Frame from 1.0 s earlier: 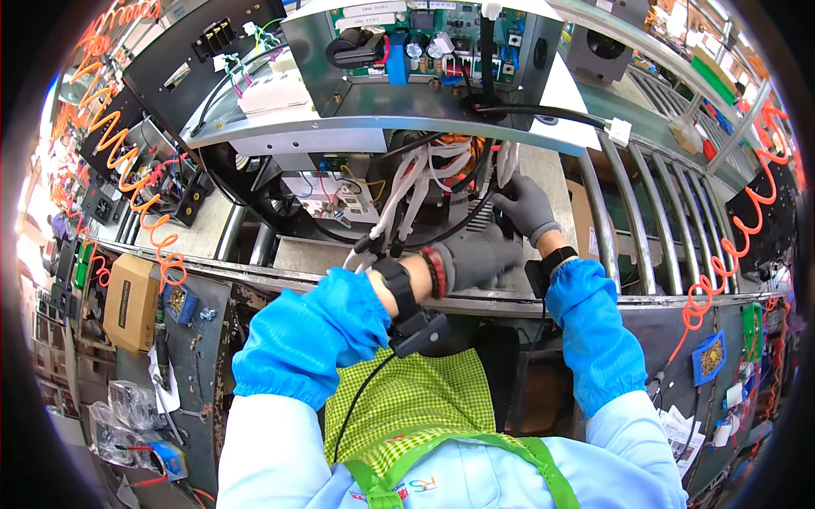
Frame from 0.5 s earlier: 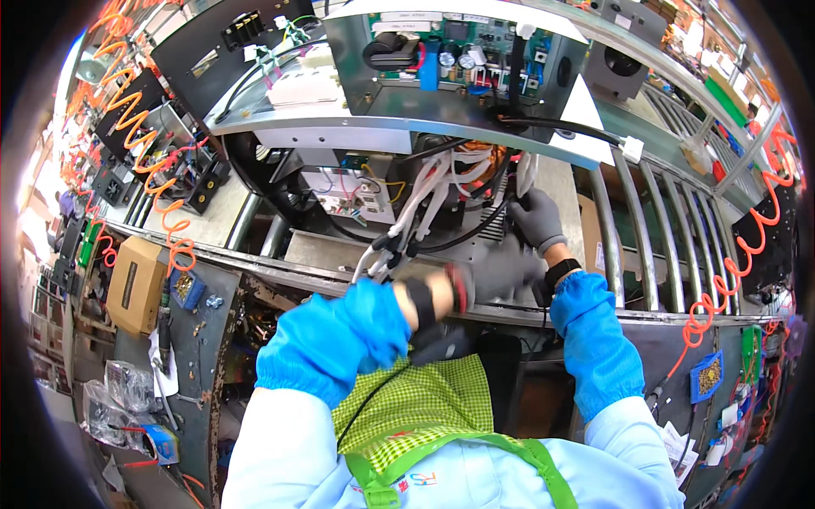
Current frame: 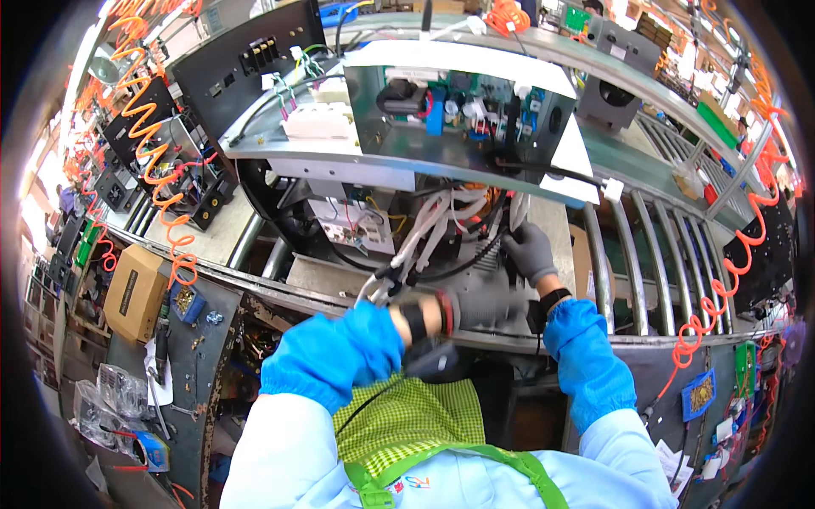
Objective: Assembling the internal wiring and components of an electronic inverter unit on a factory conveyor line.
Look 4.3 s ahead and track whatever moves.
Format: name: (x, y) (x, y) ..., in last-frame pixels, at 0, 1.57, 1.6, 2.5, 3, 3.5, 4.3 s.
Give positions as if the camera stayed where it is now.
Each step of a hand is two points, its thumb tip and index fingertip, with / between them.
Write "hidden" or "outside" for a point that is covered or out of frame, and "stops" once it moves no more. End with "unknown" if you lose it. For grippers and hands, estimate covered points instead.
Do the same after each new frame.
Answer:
silver combination wrench: hidden (509, 287) (509, 287) (498, 290) (488, 308) (468, 333) (180, 356)
left hand: (518, 320)/(510, 326) (512, 316)/(503, 324) (508, 332)/(499, 336) (516, 315)/(510, 301) (496, 341)/(488, 293) (453, 368)/(460, 349) (197, 374)/(194, 372)
right hand: (504, 237)/(513, 233) (502, 240)/(513, 238) (502, 240)/(513, 238) (502, 240)/(514, 235) (500, 245)/(511, 242) (503, 247)/(510, 240) (522, 241)/(528, 237)

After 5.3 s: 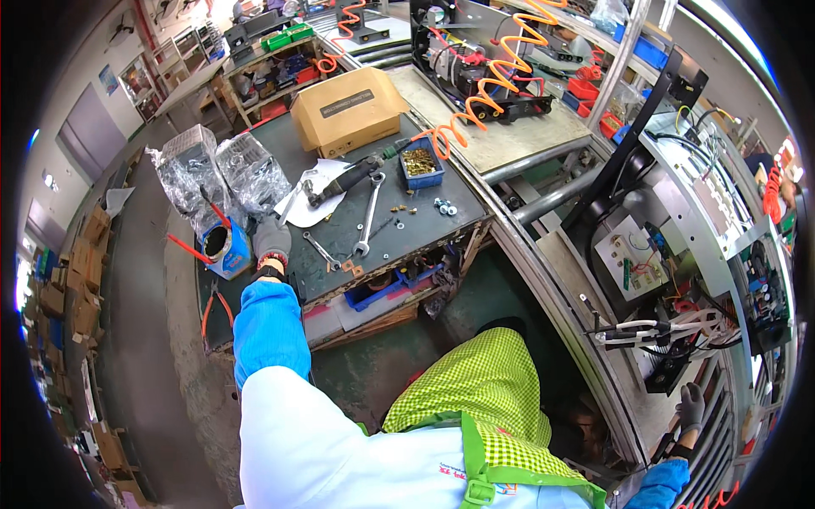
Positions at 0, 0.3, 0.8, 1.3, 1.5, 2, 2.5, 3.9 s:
long flat-handled steel socket wrench: (292, 201) (295, 199) (364, 124) (619, 444) (670, 470) (661, 383) hidden (654, 345)
left hand: (282, 226)/(275, 224) (280, 224)/(277, 224) (327, 187)/(332, 179) (594, 410)/(598, 401) (502, 211)/(503, 198) (453, 211)/(464, 203) (605, 437)/(617, 437) (644, 390)/(655, 376)
right hand: (684, 387)/(686, 385) (680, 386)/(681, 382) (721, 430)/(727, 421) (637, 464)/(646, 447) (674, 478)/(679, 470) (662, 394)/(664, 395) (649, 359)/(653, 361) (652, 356)/(648, 350)

